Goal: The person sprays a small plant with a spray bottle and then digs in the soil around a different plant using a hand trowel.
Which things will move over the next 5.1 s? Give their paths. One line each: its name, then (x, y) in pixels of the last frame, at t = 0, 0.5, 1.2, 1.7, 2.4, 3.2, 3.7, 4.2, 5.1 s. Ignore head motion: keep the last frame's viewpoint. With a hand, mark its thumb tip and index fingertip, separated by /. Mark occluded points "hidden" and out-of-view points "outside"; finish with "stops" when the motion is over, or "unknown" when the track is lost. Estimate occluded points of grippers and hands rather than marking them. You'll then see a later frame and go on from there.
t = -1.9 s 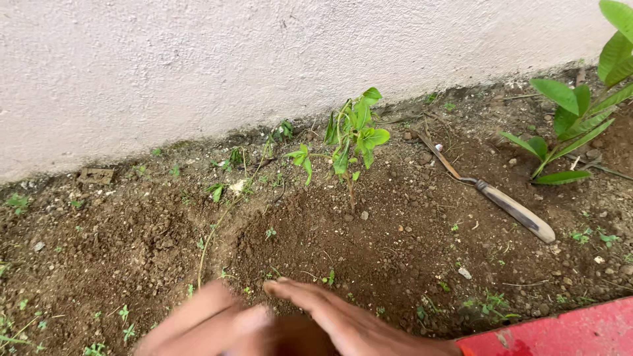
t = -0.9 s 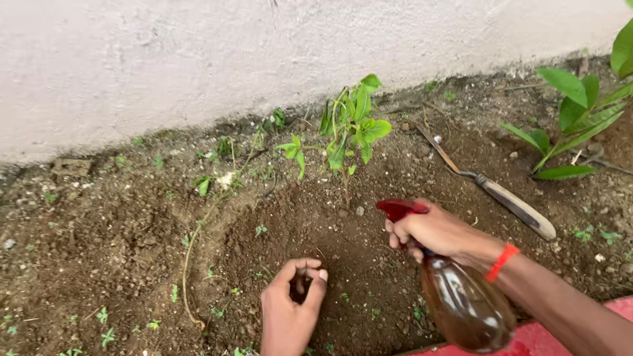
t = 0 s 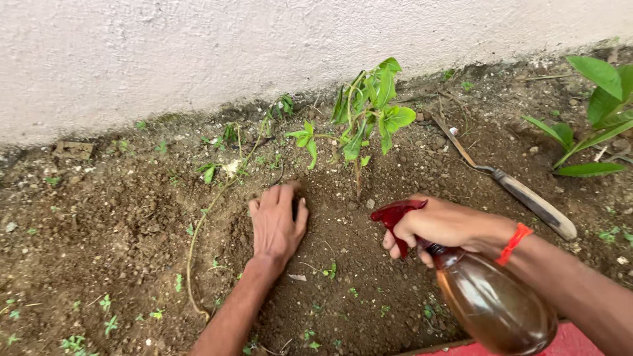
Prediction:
brown spray bottle with red trigger head: (475, 284) (458, 277) (456, 277) (456, 276) (455, 273) (444, 287) stops
left hand: (302, 201)/(296, 191) (296, 199)/(285, 184) (292, 204)/(290, 194) (289, 203)/(288, 200) (287, 202)/(285, 199) (288, 202)/(285, 198) (288, 200)/(286, 196) (289, 194)/(284, 196) (292, 194)/(284, 200)
right hand: (407, 238)/(395, 243) (403, 235)/(389, 239) (403, 234)/(386, 240) (402, 233)/(388, 238) (403, 233)/(390, 238) (397, 236)/(378, 238) (399, 233)/(384, 235) (400, 232)/(386, 234) (394, 237)/(380, 243)

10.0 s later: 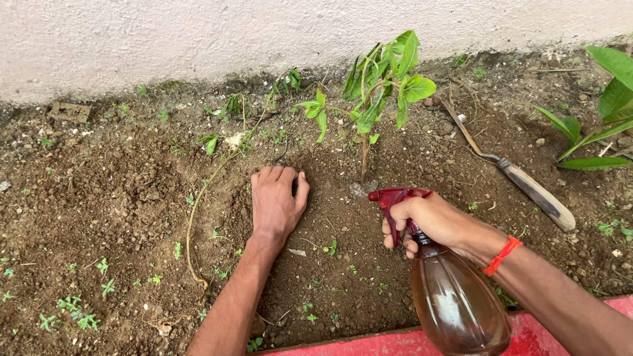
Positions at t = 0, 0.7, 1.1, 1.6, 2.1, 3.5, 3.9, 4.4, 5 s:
right hand: (398, 222)/(387, 229) (402, 222)/(395, 229) (398, 223)/(389, 231) (400, 222)/(392, 229) (402, 221)/(390, 228) (405, 219)/(391, 226) (408, 220)/(395, 225) (411, 216)/(399, 222) (418, 218)/(406, 223)

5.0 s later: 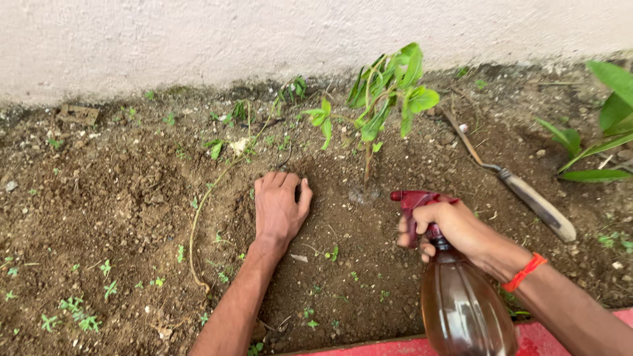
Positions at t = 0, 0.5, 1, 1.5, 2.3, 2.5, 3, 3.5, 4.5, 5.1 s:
brown spray bottle with red trigger head: (458, 282) (455, 280) (457, 277) (454, 277) (436, 262) (436, 266) (434, 263) (433, 264) (437, 265) (406, 271)
left hand: (304, 182)/(296, 185) (315, 184)/(303, 190) (328, 23)/(305, 22) (279, 117)/(297, 140) (293, 160)/(299, 162) (291, 160)/(296, 164) (285, 163)/(293, 163) (294, 178)/(298, 173) (308, 155)/(314, 145) (296, 95)/(331, 109)
right hand: (418, 225)/(406, 229) (413, 222)/(402, 229) (425, 235)/(413, 240) (436, 274)/(404, 251) (407, 220)/(393, 216) (411, 222)/(392, 212) (407, 220)/(389, 214) (399, 221)/(385, 218) (410, 220)/(391, 208) (381, 238)/(360, 221)

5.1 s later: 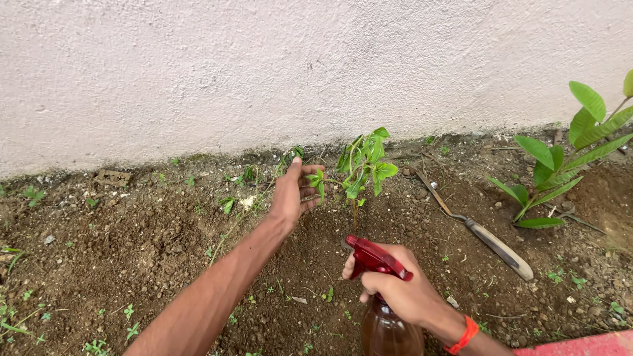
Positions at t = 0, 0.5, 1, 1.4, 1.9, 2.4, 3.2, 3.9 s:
left hand: (296, 161)/(324, 171) (296, 155)/(329, 171) (299, 156)/(330, 173) (296, 152)/(327, 165) (302, 149)/(335, 163) (303, 150)/(334, 163) (304, 156)/(326, 170) (343, 131)/(340, 142)
right hand: (368, 280)/(351, 266) (361, 281)/(347, 272) (363, 276)/(351, 270) (361, 275)/(353, 272) (362, 272)/(349, 266) (362, 269)/(349, 263) (374, 265)/(365, 259) (385, 268)/(372, 254)

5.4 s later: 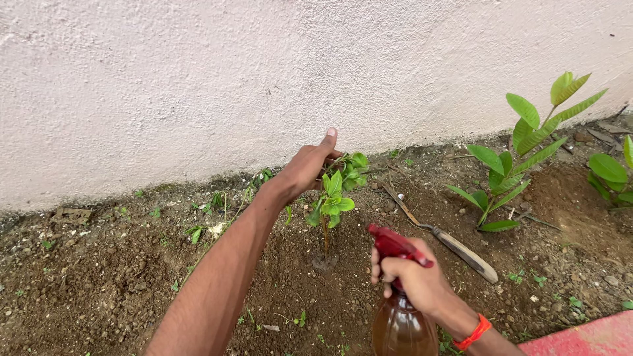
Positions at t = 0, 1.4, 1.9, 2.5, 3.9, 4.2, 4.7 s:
brown spray bottle with red trigger head: (403, 307) (408, 301) (409, 314) (405, 321) (403, 337) (421, 307) (424, 314)
left hand: (329, 130)/(342, 163) (327, 130)/(341, 162) (328, 132)/(343, 163) (327, 132)/(338, 156) (321, 146)/(332, 180) (338, 166)/(338, 183) (338, 181)/(343, 179)
right hand: (387, 272)/(374, 263) (390, 269)/(374, 259) (388, 282)/(371, 274) (383, 292)/(368, 285) (378, 318)/(361, 310) (405, 271)/(385, 258) (403, 278)/(378, 260)

